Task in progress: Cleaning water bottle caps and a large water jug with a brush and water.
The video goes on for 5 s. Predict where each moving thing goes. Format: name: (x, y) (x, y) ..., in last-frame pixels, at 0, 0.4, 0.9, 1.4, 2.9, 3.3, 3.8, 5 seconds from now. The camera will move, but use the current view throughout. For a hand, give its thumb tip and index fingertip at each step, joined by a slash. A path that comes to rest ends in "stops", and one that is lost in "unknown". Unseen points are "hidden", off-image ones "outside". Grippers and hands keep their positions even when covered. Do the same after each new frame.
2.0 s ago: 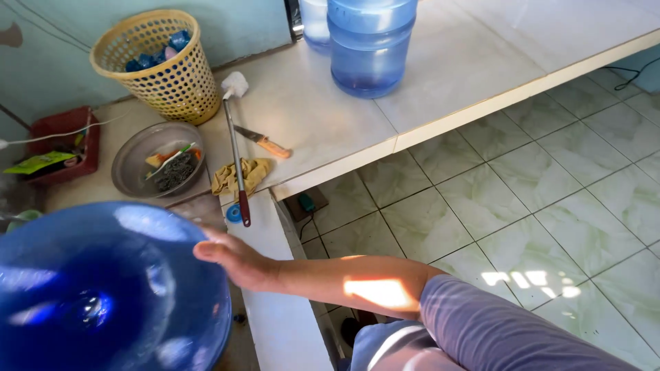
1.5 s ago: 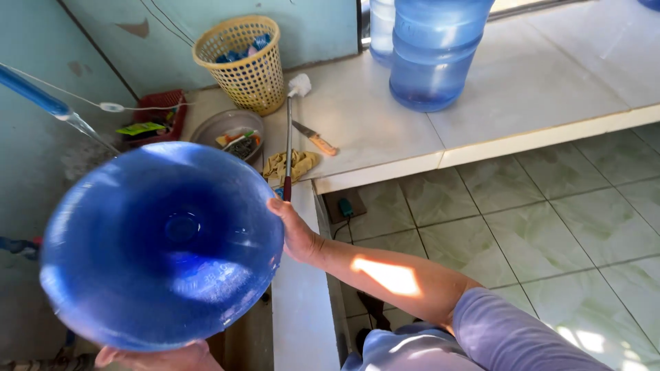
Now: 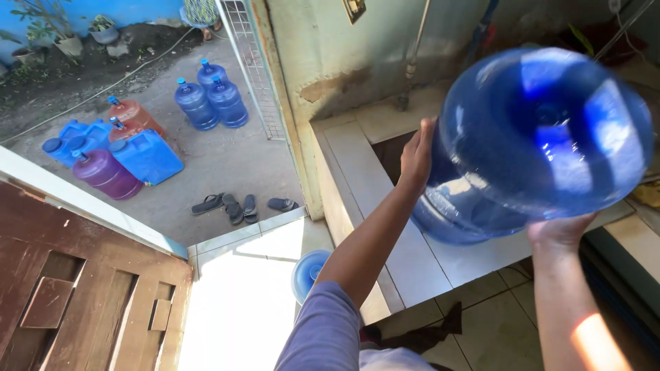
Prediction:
large blue water jug: (531, 146) (511, 174) (475, 176) (456, 180) (457, 178) (429, 224) (393, 225) outside
left hand: (428, 117)/(436, 116) (406, 141)/(422, 140) (389, 137)/(406, 144) (373, 136)/(404, 142) (392, 130)/(411, 127) (372, 136)/(406, 141) (331, 163)/(368, 150) (440, 350)/(487, 312)
right hand: (606, 172)/(582, 138) (602, 225)/(574, 177) (542, 235)/(541, 204) (503, 207)/(511, 185) unknown

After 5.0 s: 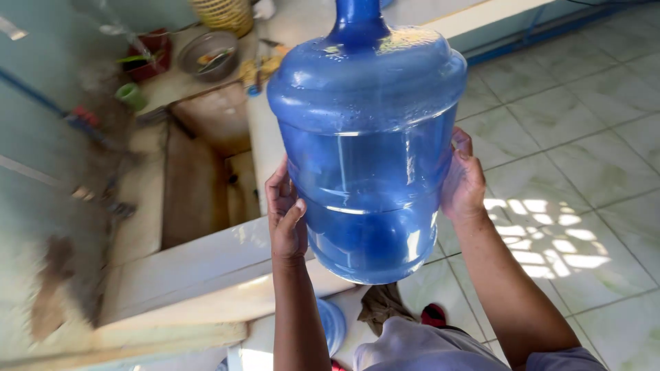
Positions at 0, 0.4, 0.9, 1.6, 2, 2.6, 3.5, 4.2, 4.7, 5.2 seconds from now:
large blue water jug: (366, 149) (446, 133) (481, 53) outside outside outside outside outside outside hidden
left hand: (306, 203)/(285, 163) (391, 134)/(386, 117) (429, 24)/(428, 16) outside outside outside outside outside outside outside
right hand: (461, 154)/(444, 130) (533, 143)/(531, 115) (545, 65)/(557, 41) outside outside outside outside outside outside outside

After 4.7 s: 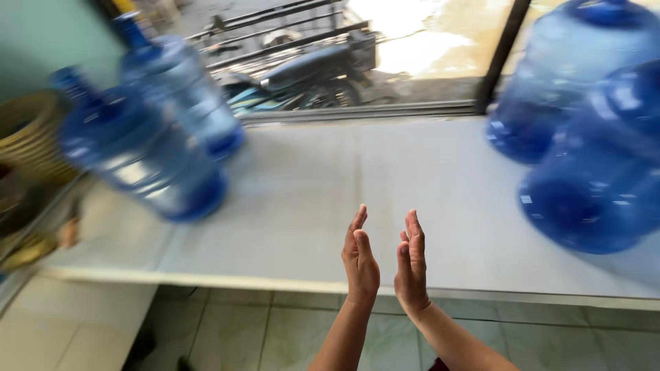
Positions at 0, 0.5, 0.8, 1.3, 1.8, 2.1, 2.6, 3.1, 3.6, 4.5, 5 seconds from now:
orange scrub brush: outside outside outside outside outside outside (42, 214) outside outside outside outside
left hand: (358, 230)/(362, 208) outside outside outside (4, 295)/(6, 280) (18, 286)/(14, 274) outside outside outside outside outside
right hand: (405, 243)/(413, 213) outside outside outside outside outside (39, 207)/(41, 206) outside outside outside outside

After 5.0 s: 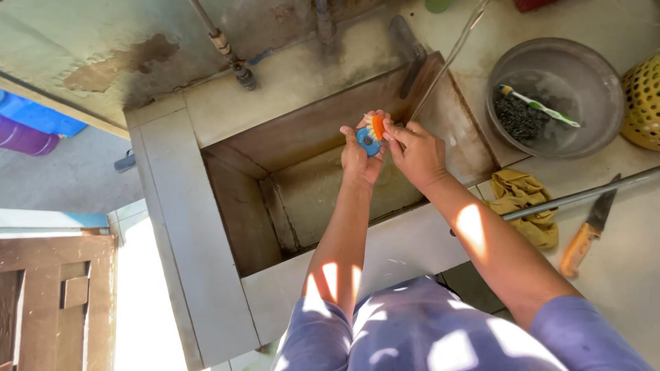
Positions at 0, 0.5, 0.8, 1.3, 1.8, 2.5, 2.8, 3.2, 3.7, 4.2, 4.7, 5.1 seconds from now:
blue bottle cap: (367, 142) (373, 132) (397, 137) (431, 161) (408, 167) (381, 170) (368, 171) (354, 173) (344, 166) (332, 158) (337, 160) (333, 156)
orange scrub brush: (378, 128) (384, 144) (410, 146) (578, 148) (418, 146) (351, 164) (348, 171) (343, 186) (313, 183) (321, 198) (332, 206) (329, 207)
left hand: (339, 125)/(372, 112) (346, 124)/(382, 109) (370, 123)/(407, 116) (409, 128)/(432, 148) (385, 124)/(401, 145) (329, 120)/(348, 144) (350, 134)/(357, 148) (342, 133)/(357, 146) (330, 126)/(351, 143) (312, 118)/(332, 142) (332, 125)/(336, 147) (327, 123)/(336, 141)
right hand: (386, 145)/(383, 129) (399, 152)/(392, 136) (425, 156)/(419, 145) (555, 136)/(557, 141) (424, 166)/(426, 152) (361, 184)/(359, 170) (356, 186)/(356, 165) (352, 199)/(354, 189) (336, 199)/(331, 183) (354, 211)/(343, 193) stops

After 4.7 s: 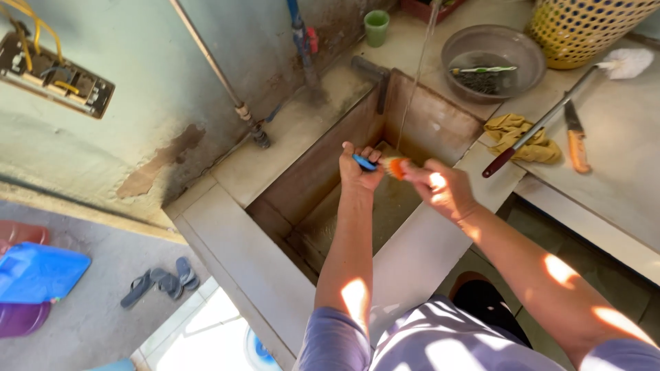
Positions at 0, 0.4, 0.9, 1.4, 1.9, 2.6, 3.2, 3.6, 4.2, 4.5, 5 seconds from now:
blue bottle cap: (364, 162) (360, 158) (369, 155) (360, 144) (367, 140) (402, 124) hidden hidden (355, 151) (370, 145) (376, 144)
orange scrub brush: (396, 168) (394, 169) (398, 148) (379, 151) (394, 141) (463, 80) (406, 108) (386, 133) (394, 140) (373, 124) (371, 123)
left hand: (346, 139)/(358, 153) (342, 138)/(358, 146) (355, 141)/(357, 133) (339, 136)/(350, 127) (353, 123)/(365, 130) (391, 103)/(397, 117) (386, 116)/(401, 120) (350, 136)/(365, 138) (327, 140)/(348, 141) (353, 133)/(372, 124) (346, 133)/(368, 125)
right hand: (407, 176)/(398, 165) (409, 175)/(400, 162) (404, 163)/(400, 148) (392, 159)/(386, 144) (412, 141)/(406, 128) (474, 82)/(470, 83) (424, 113)/(419, 102) (407, 143)/(398, 130) (406, 147)/(395, 134) (385, 134)/(381, 120) (386, 136)/(381, 123)

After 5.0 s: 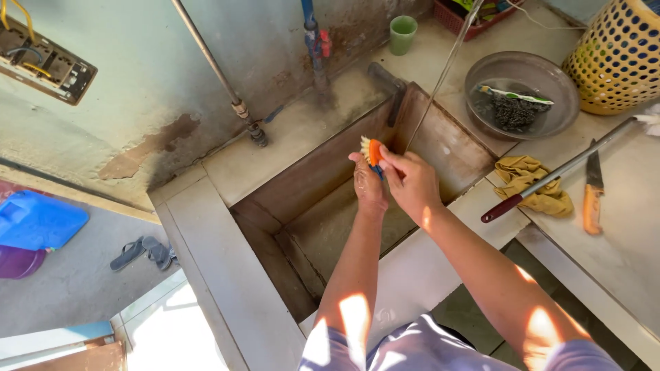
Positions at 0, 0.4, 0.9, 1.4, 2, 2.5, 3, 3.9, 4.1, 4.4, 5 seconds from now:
blue bottle cap: (377, 170) (387, 177) (392, 187) (380, 177) (386, 180) (378, 148) (473, 123) (410, 146) (424, 150) (432, 155) (398, 164)
orange scrub brush: (373, 151) (386, 157) (385, 172) (400, 184) (376, 161) (392, 155) (509, 102) (529, 121) stops
green and white toothbrush: (516, 96) (516, 96) (516, 96) (516, 96) (516, 96) (516, 96) (516, 96) (532, 87) (506, 117) (446, 154) (420, 165)
left hand: (348, 153)/(373, 147) (368, 152)/(377, 155) (364, 154)/(381, 166) (356, 152)/(373, 165) (350, 149)/(375, 159) (358, 130)/(384, 141) (487, 111)/(480, 126) (389, 131)/(413, 135) (402, 133)/(429, 140) (415, 132)/(434, 146) (386, 135)/(411, 162)
right hand: (385, 171)/(383, 156) (399, 178)/(396, 160) (402, 188)/(399, 170) (408, 191)/(400, 173) (393, 177)/(389, 162) (406, 167)/(403, 152) (509, 110)/(510, 96) (539, 100)/(543, 97) (518, 137)/(512, 134) (460, 171)/(454, 168) (439, 172)/(437, 166)

